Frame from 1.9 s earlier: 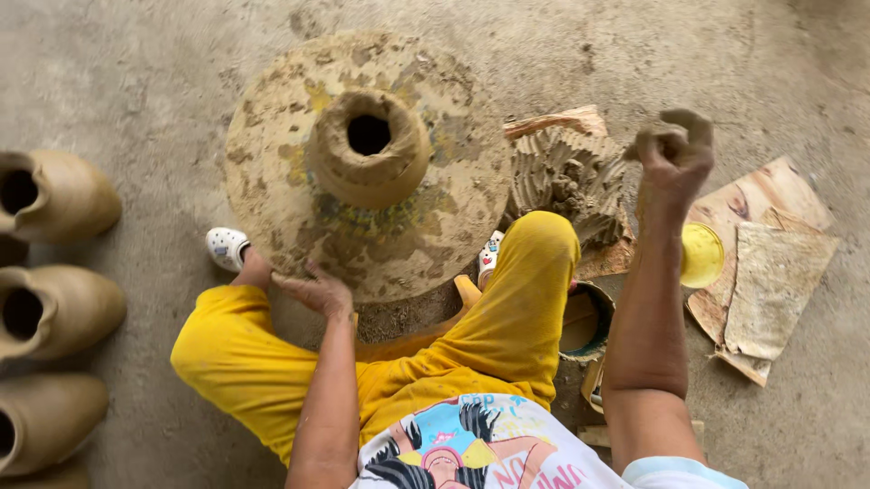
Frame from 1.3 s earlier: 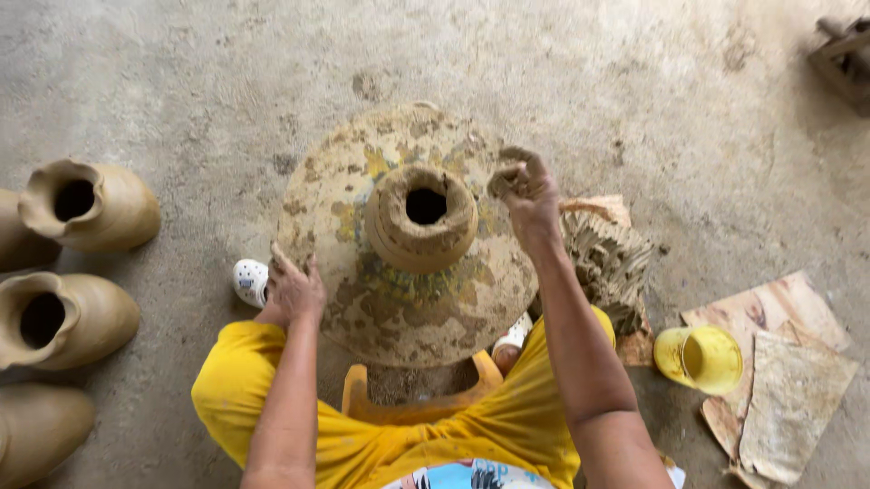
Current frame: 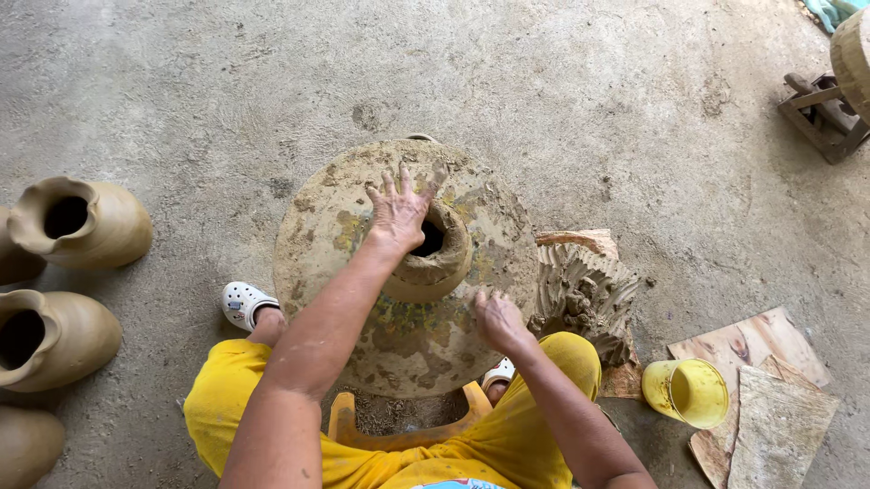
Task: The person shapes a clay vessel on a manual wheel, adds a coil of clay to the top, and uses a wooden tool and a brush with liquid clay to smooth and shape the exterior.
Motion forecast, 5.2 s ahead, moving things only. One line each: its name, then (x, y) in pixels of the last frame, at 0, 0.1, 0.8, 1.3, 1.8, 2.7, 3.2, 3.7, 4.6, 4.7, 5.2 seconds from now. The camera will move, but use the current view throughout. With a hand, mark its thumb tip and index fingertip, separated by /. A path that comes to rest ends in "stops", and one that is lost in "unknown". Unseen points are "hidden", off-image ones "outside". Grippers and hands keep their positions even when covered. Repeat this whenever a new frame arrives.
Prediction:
left hand: (432, 228)/(438, 153) (420, 227)/(432, 175) (411, 207)/(434, 166) (414, 221)/(429, 163) (424, 188)/(449, 169) (408, 199)/(439, 168) (412, 217)/(429, 158) (413, 196)/(448, 150) (416, 208)/(444, 163) (419, 202)/(450, 165) (417, 218)/(437, 164)
right hand: (486, 302)/(485, 300) (478, 301)/(476, 311) (443, 356)/(437, 340) (488, 310)/(486, 289) (452, 332)/(448, 332) (442, 341)/(447, 335) (467, 304)/(467, 292) (452, 343)/(438, 330) (448, 334)/(454, 309) (442, 342)/(445, 320) (431, 356)/(420, 333)

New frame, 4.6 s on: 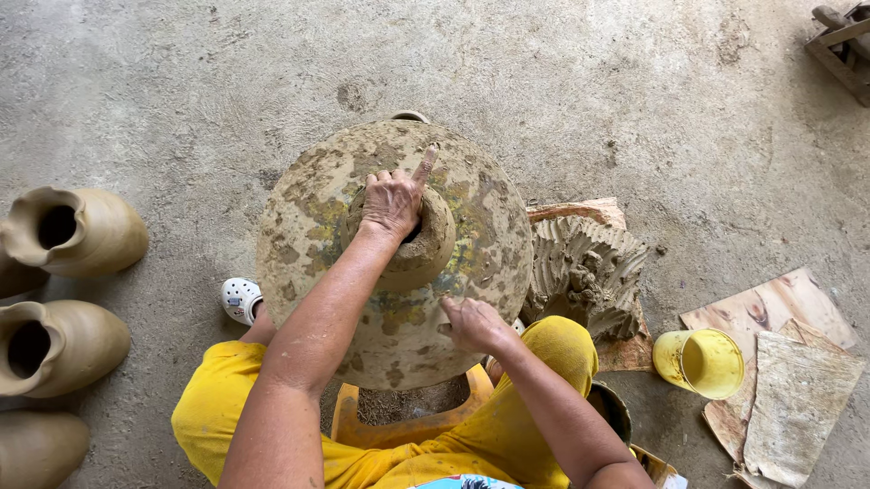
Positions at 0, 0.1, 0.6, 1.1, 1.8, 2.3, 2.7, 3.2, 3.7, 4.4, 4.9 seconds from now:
left hand: (404, 196)/(428, 147) (406, 190)/(435, 149) (405, 207)/(421, 149) (399, 174)/(432, 140) (414, 220)/(421, 142) (418, 177)/(442, 157) (401, 192)/(434, 160) (389, 201)/(409, 150) (407, 190)/(412, 145) (391, 207)/(408, 153) (396, 205)/(434, 147)
right hand: (443, 324)/(449, 298) (436, 333)/(440, 310) (425, 349)/(414, 325) (473, 306)/(461, 279) (448, 313)/(453, 299) (452, 326)/(449, 314) (435, 327)/(434, 312) (444, 320)/(449, 306) (457, 293)/(463, 263) (429, 348)/(427, 334) (458, 305)/(462, 315)

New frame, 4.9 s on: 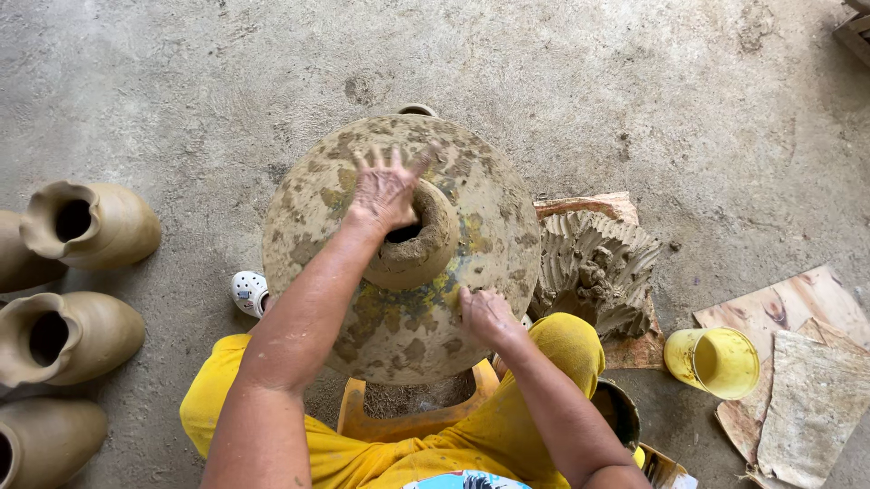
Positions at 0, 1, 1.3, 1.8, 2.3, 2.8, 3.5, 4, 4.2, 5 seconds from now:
unfinished clay vessel with thick rim: (406, 234) (409, 232) (411, 233) (411, 235) (412, 232) (417, 232) (409, 239) (379, 231) stops
small clay-covered scraping piece: hidden hidden hidden hidden hidden hidden hidden (497, 239) (475, 194) (466, 197)
left hand: (405, 198)/(442, 139) (396, 185)/(429, 143) (411, 176)/(451, 141) (419, 175)/(450, 143) (405, 181)/(434, 143) (404, 201)/(418, 140) (368, 203)/(402, 141) (302, 209)/(252, 193) (298, 245)/(252, 243) (311, 298)/(287, 302)
right hand: (466, 300)/(470, 310) (449, 324)/(452, 309) (437, 346)/(434, 316) (456, 311)/(460, 293) (457, 325)/(453, 315) (438, 350)/(436, 324) (445, 337)/(452, 327) (483, 248)/(482, 236) (460, 202)/(459, 192) (454, 199)/(455, 190)

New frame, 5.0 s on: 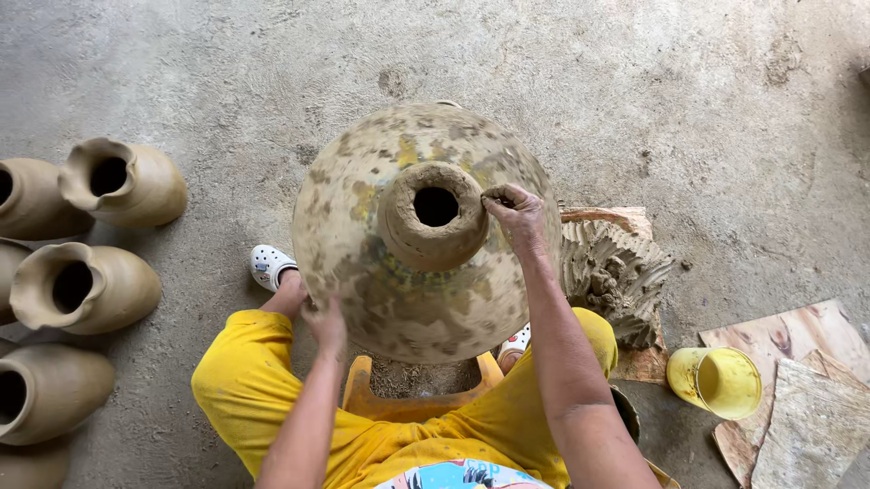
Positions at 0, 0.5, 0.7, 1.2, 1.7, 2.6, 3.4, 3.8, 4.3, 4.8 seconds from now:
left hand: (336, 284)/(308, 288) (338, 316)/(312, 314) (339, 316)/(313, 312) (335, 318)/(315, 315) (334, 317)/(314, 313) (306, 288)/(282, 295) (289, 265)/(291, 263) (311, 277)/(282, 285) (283, 249)/(295, 254) (361, 327)/(333, 334)

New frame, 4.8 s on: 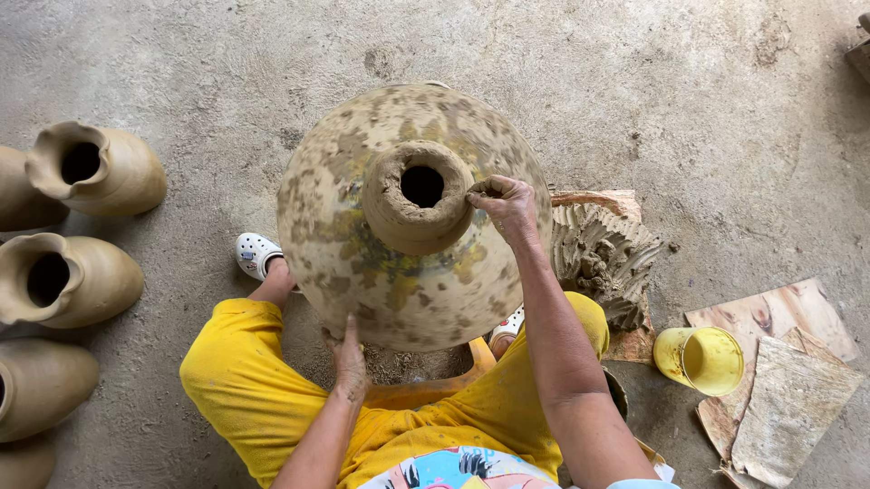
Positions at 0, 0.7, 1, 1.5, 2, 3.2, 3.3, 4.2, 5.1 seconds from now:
round clay-stained pottery wheel: (413, 217) (416, 208) (424, 199) (418, 195) (423, 193) (409, 215) (413, 223) (422, 210) (414, 209)
small clay-covered scraping piece: (481, 190) (501, 198) (728, 237) hidden hidden hidden hidden hidden hidden
left hand: (351, 317)/(322, 323) (333, 319)/(311, 324) (341, 325)/(299, 308) (376, 330)/(327, 309) (378, 337)/(333, 309) (301, 213)/(240, 199) (296, 185)/(237, 169) (445, 372)/(443, 361) (364, 234)/(355, 222)
right hand: (470, 198)/(471, 189) (489, 205)/(486, 201) (718, 237)/(765, 236) (640, 323)/(652, 305) (549, 373)/(547, 370) (613, 272)/(607, 248) (525, 244)/(514, 199) (452, 162)/(457, 117) (445, 162)/(447, 112)

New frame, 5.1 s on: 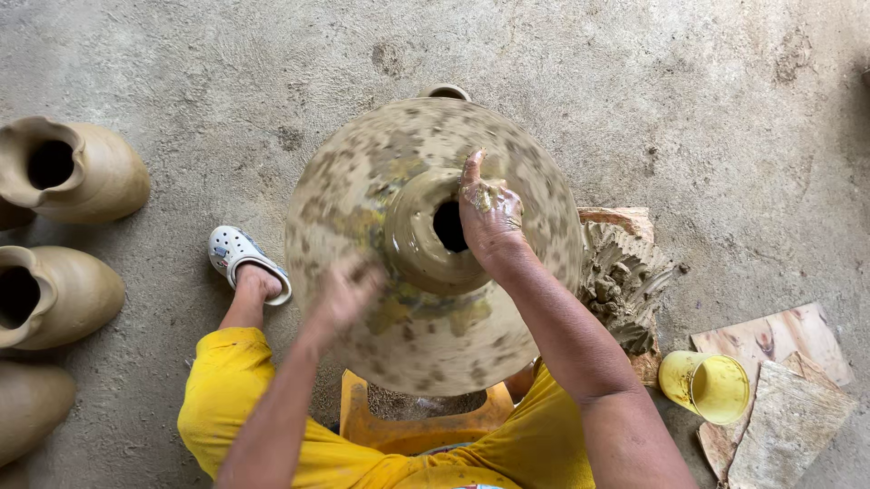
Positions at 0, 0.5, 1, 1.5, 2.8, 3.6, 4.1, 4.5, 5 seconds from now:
left hand: (381, 276)/(368, 256) (354, 333)/(319, 327) (284, 257)/(245, 259) (467, 416)/(451, 403) (353, 243)/(340, 228) (287, 210)/(251, 199) (453, 399)/(445, 399) (459, 413)/(451, 409) (462, 413)/(450, 409)
right hand: (477, 204)/(484, 149) (477, 196)/(479, 143) (476, 198)/(481, 140) (476, 193)/(474, 134) (474, 195)/(472, 138) (473, 190)/(469, 140) (470, 193)/(467, 148) (470, 194)/(459, 153) (476, 184)/(469, 144)

